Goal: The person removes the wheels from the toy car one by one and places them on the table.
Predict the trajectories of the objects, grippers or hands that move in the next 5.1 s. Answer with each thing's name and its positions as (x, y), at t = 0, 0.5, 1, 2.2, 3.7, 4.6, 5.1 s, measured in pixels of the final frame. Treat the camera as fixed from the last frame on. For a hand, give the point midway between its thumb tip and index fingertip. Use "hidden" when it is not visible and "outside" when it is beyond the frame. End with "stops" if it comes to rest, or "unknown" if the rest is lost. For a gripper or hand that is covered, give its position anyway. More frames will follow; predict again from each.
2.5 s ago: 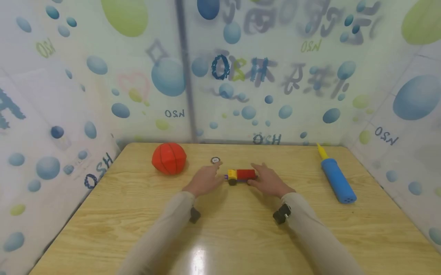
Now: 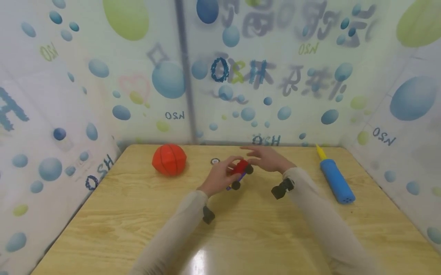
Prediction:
red, yellow and blue toy car: (238, 172) (235, 169) (233, 171) (232, 173) (222, 172) stops
small black toy wheel: (249, 170) (241, 161) (240, 162) (239, 163) (242, 161) (253, 162) (253, 161)
small black toy wheel: (236, 185) (237, 181) (236, 182) (235, 185) (224, 183) stops
left hand: (239, 167) (233, 162) (232, 163) (234, 165) (223, 163) stops
right hand: (240, 155) (239, 158) (234, 162) (232, 165) (239, 160) (252, 161) (253, 161)

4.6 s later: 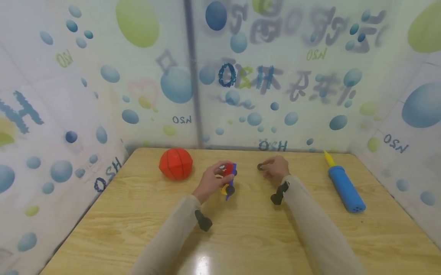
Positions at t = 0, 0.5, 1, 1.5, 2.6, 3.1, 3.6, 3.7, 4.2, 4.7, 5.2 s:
small black toy wheel: (230, 189) (230, 190) (230, 189) (231, 189) (235, 184) (235, 184) (234, 184) (235, 184) (233, 185) (231, 186) (237, 174)
right hand: (259, 166) (260, 165) (258, 168) (256, 163) (234, 178) (230, 185) (226, 187) (226, 187) (224, 188) (222, 190) (229, 178)

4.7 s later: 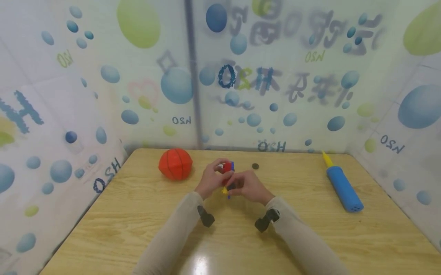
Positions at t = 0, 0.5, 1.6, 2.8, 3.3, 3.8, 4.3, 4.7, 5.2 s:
small black toy wheel: (232, 186) (237, 174) (260, 165) stops
right hand: (222, 190) (229, 178) (256, 168) (259, 167) (260, 166) (259, 167) (258, 164) (260, 155) (246, 159)

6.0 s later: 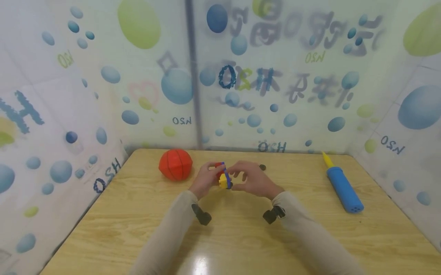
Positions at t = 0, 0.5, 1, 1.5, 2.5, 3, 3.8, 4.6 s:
red, yellow and blue toy car: (223, 176) (225, 178) (225, 177) (228, 175) (233, 179) stops
small black toy wheel: (230, 185) (231, 183) (233, 181) (234, 180) (241, 173) (240, 171) stops
small black toy wheel: hidden hidden hidden (230, 185) (234, 193) stops
left hand: (219, 165) (219, 167) (225, 171) (222, 174) (235, 173) stops
right hand: (224, 181) (222, 182) (223, 179) (228, 172) (234, 167) (236, 162) (234, 167) (230, 172)

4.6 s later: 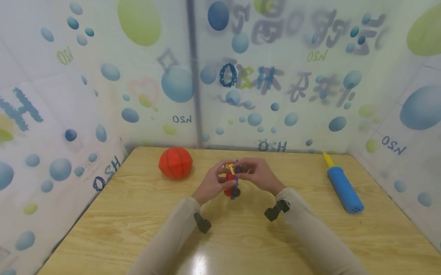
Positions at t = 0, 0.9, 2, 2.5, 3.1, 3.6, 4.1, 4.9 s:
red, yellow and blue toy car: (231, 180) (230, 182) (223, 180) stops
small black toy wheel: (238, 170) (239, 173) (252, 170) (264, 171) (270, 169) stops
small black toy wheel: (236, 192) (233, 194) (226, 190) stops
left hand: (233, 172) (234, 174) (225, 171) (221, 173) stops
right hand: (230, 172) (230, 177) (246, 171) (258, 173) (265, 170) stops

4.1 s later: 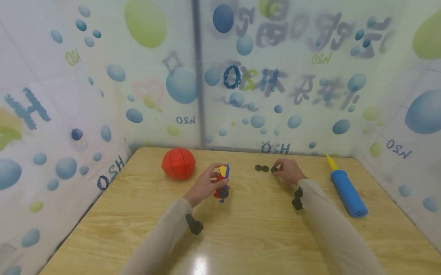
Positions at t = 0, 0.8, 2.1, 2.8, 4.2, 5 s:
right hand: (270, 171) (269, 170) (268, 167) (245, 170) (222, 194) (222, 195)

